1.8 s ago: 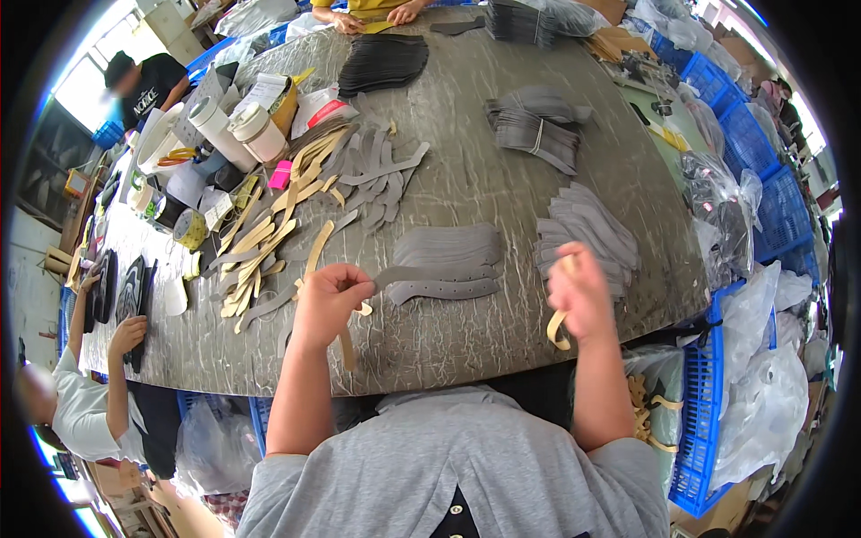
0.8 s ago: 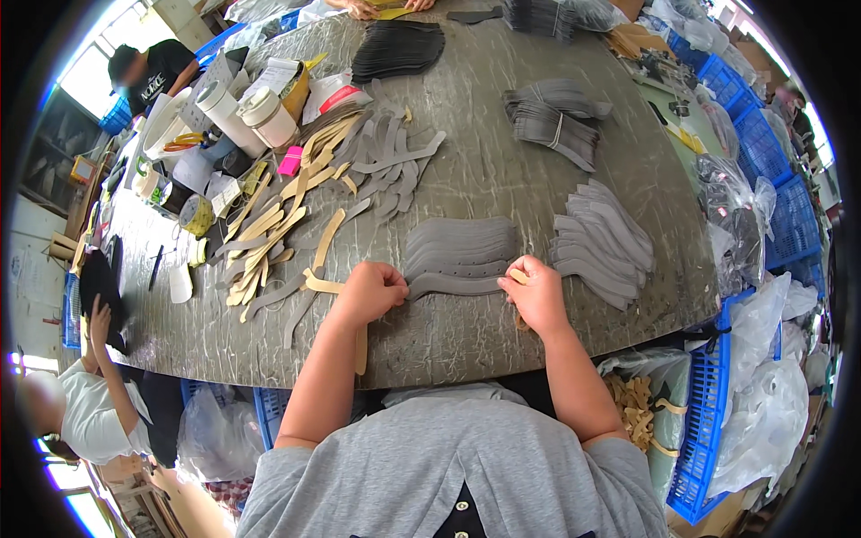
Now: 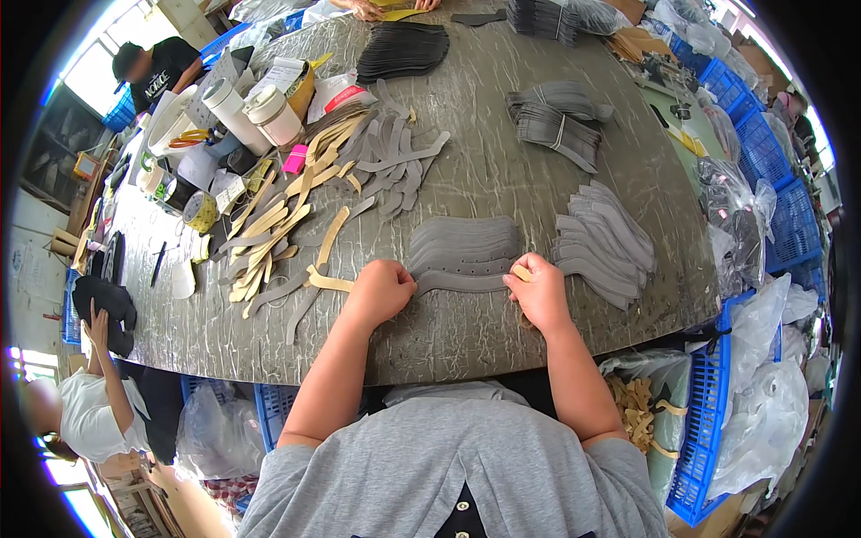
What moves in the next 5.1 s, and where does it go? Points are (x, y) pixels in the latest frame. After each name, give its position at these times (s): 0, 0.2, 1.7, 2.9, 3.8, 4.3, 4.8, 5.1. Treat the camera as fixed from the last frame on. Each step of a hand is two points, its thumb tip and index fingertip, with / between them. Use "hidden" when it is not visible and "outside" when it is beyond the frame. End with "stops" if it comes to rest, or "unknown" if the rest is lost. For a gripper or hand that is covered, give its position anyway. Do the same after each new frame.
bunch of tan backing papers: (521, 273) (521, 274) hidden (481, 373) (590, 292) (528, 289) (526, 291) (520, 296)
left hand: (411, 287)/(405, 287) (412, 286)/(405, 287) (494, 367)/(488, 277) (479, 381)/(479, 279) (391, 303)/(391, 307) (407, 307)/(401, 310) stops
right hand: (506, 277)/(513, 275) (506, 277)/(514, 275) (460, 327)/(452, 319) (444, 329)/(437, 324) (590, 269)/(592, 267) (507, 298)/(514, 291) stops

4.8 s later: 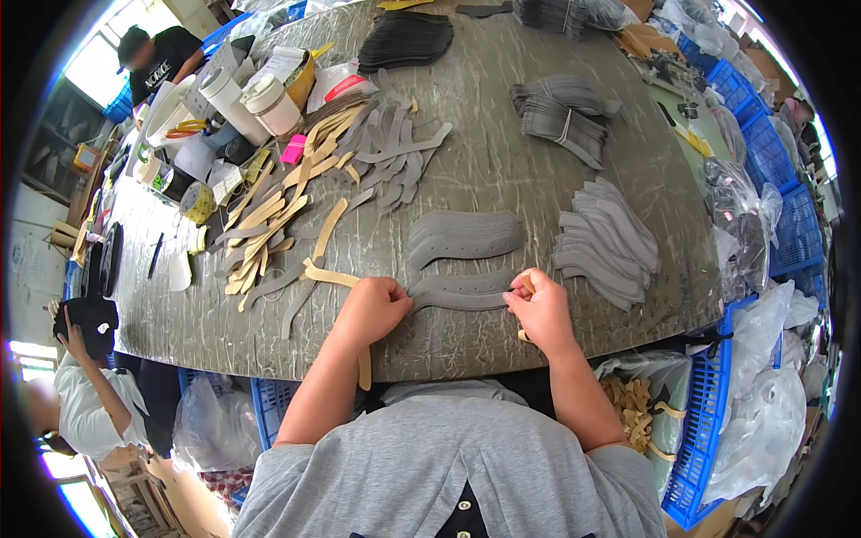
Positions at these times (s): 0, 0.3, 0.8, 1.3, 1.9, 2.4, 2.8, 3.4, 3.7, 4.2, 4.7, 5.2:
gray adhesive strip: hidden hidden hidden hidden hidden hidden hidden (466, 349) (466, 280) stops
gray adhesive strip with tan backing: (365, 364) (364, 366) (364, 364) (365, 368) (382, 367) hidden hidden hidden hidden (372, 358) stops
bunch of tan backing papers: (527, 288) (521, 293) hidden hidden hidden hidden hidden (481, 332) (579, 285) (539, 305) (531, 283) (531, 282)
left hand: (408, 303)/(400, 301) (409, 304)/(400, 302) (409, 303)/(400, 302) (409, 302)/(401, 302) (422, 305)/(411, 308) (494, 363)/(473, 269) (484, 401)/(478, 274) (460, 317)/(470, 297) (404, 294)/(398, 290) (411, 292)/(409, 295) stops
right hand: (506, 296)/(513, 288) (505, 295)/(516, 290) (504, 297)/(509, 289) (469, 325)/(459, 313) (488, 313)/(489, 297) (484, 326)/(482, 315) (442, 338)/(434, 329) (483, 311)/(463, 299) (616, 255)/(605, 253) (521, 280)/(529, 272) (510, 280)/(517, 275) (510, 280)/(516, 275)

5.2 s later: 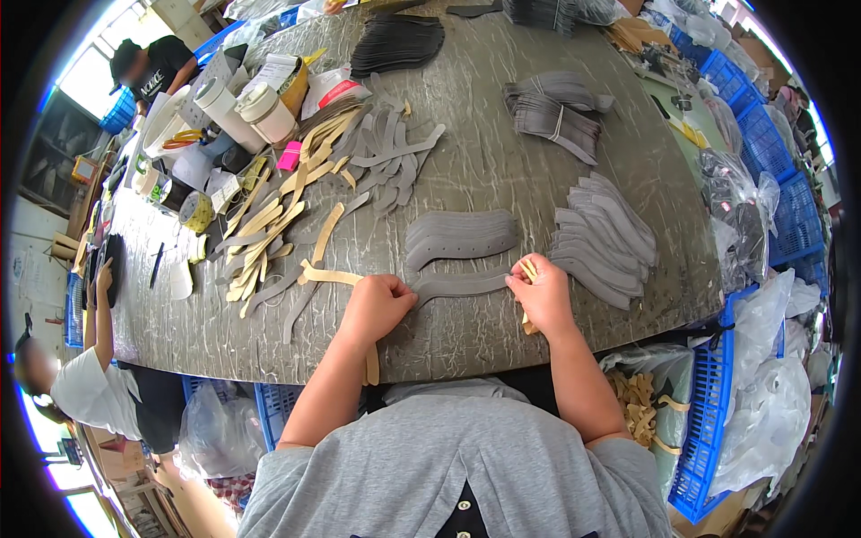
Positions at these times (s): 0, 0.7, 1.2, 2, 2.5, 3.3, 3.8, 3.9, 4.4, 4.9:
gray adhesive strip with tan backing: (373, 362) (373, 363) hidden hidden hidden hidden (367, 383) (367, 383) stops
gray perforated shoe piece: (461, 282) (462, 286) (431, 317) hidden hidden hidden hidden hidden hidden hidden
bunch of tan backing papers: (529, 280) hidden hidden hidden hidden (534, 353) hidden hidden hidden hidden
left hand: (411, 297)/(403, 298) (413, 299)/(408, 298) (442, 302)/(434, 301) (484, 333)/(458, 268) (490, 413)/(480, 296) (435, 368)/(433, 366) (403, 320)/(398, 312) (406, 318)/(401, 313) (411, 313)/(404, 310) (412, 311)/(404, 309)
right hand: (508, 279)/(514, 273) (470, 306)/(455, 289) (484, 295)/(479, 281) (470, 311)/(466, 303) (453, 345)/(450, 334) (561, 321)/(552, 321) (613, 345)/(618, 343) (557, 320)/(562, 315) (503, 298)/(511, 284) (502, 298)/(509, 292)

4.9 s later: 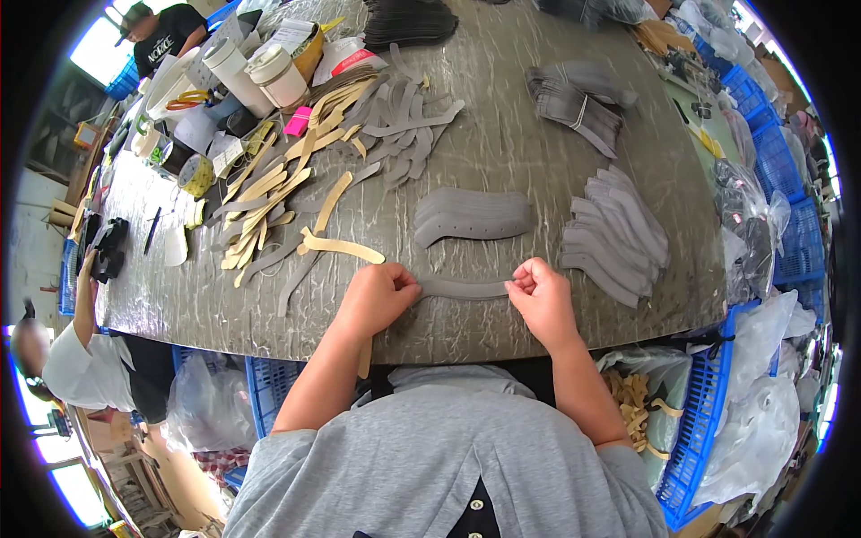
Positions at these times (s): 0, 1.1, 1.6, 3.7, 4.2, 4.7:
gray adhesive strip: (464, 289) (468, 286) (524, 261) hidden hidden hidden
gray adhesive strip with tan backing: (365, 356) (375, 354) (379, 346) (468, 283) stops
gray perforated shoe piece: (464, 285) (468, 282) (524, 260) hidden hidden hidden
tan backing paper: hidden hidden hidden (537, 305) (534, 306) (531, 280)
left hand: (416, 291)/(408, 288) (414, 287)/(407, 282) (405, 275)/(402, 243) (411, 285)/(410, 287) stops
right hand: (510, 284)/(518, 279) (538, 278)/(544, 270) (550, 277)/(552, 266) (527, 277)/(533, 275) (508, 273)/(518, 267) (509, 277)/(518, 271)

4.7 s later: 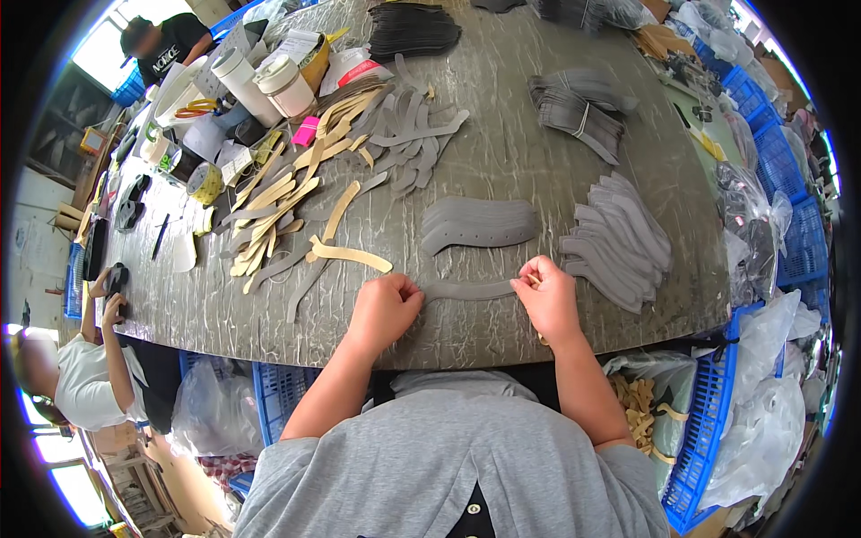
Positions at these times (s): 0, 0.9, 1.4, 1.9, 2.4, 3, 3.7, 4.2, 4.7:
gray adhesive strip with tan backing: (468, 289) (465, 295) (548, 279) hidden hidden hidden hidden hidden hidden
gray perforated shoe piece: (468, 286) (465, 294) (548, 278) hidden hidden hidden hidden hidden hidden
tan backing paper: (535, 285) (564, 337) (578, 374) (597, 429) (617, 512) hidden hidden hidden hidden
stack of gray perforated shoe pieces: (479, 222) (479, 222) (479, 222) (493, 269) (484, 279) stops
curved tan-backed strip: (352, 254) (352, 254) (352, 254) (352, 254) (352, 254) (327, 253) (325, 328) (362, 262) (374, 341)
curved tan-backed strip: (339, 208) (339, 208) (339, 208) (339, 208) (339, 208) (339, 208) hidden hidden (341, 307)
left hand: (419, 296)/(412, 296) (429, 295)/(425, 294) (463, 276)/(457, 256) (498, 303)/(506, 243) (374, 234)/(368, 221) (333, 252)/(312, 235) (350, 290)/(355, 276) (315, 281)/(327, 270) (326, 288)/(331, 281)
right hand: (514, 283)/(523, 276) (489, 301)/(489, 280) (573, 292)/(577, 277) unknown

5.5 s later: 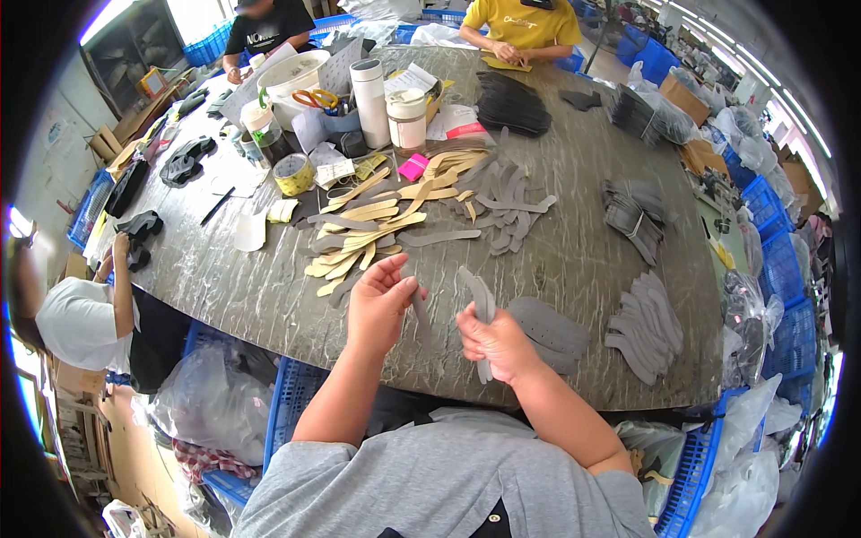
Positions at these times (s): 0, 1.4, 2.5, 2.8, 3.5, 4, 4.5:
curved tan-backed strip: (482, 316) (604, 309) (721, 413) (686, 385) hidden hidden hidden
curved tan-backed strip: (416, 299) (527, 307) (655, 408) (579, 312) (516, 345) hidden hidden
left hand: (412, 279)/(409, 264) (449, 307)/(450, 305) (661, 382)/(661, 382) (601, 328)/(609, 322) (521, 317)/(510, 281) (527, 363)/(542, 303) (545, 404)/(549, 305)
right hand: (463, 314)/(466, 323) (541, 294)/(530, 300) (674, 400)/(663, 401) (637, 355)/(614, 363) (506, 360)/(510, 335) (525, 345)/(518, 348) (529, 355)/(524, 358)

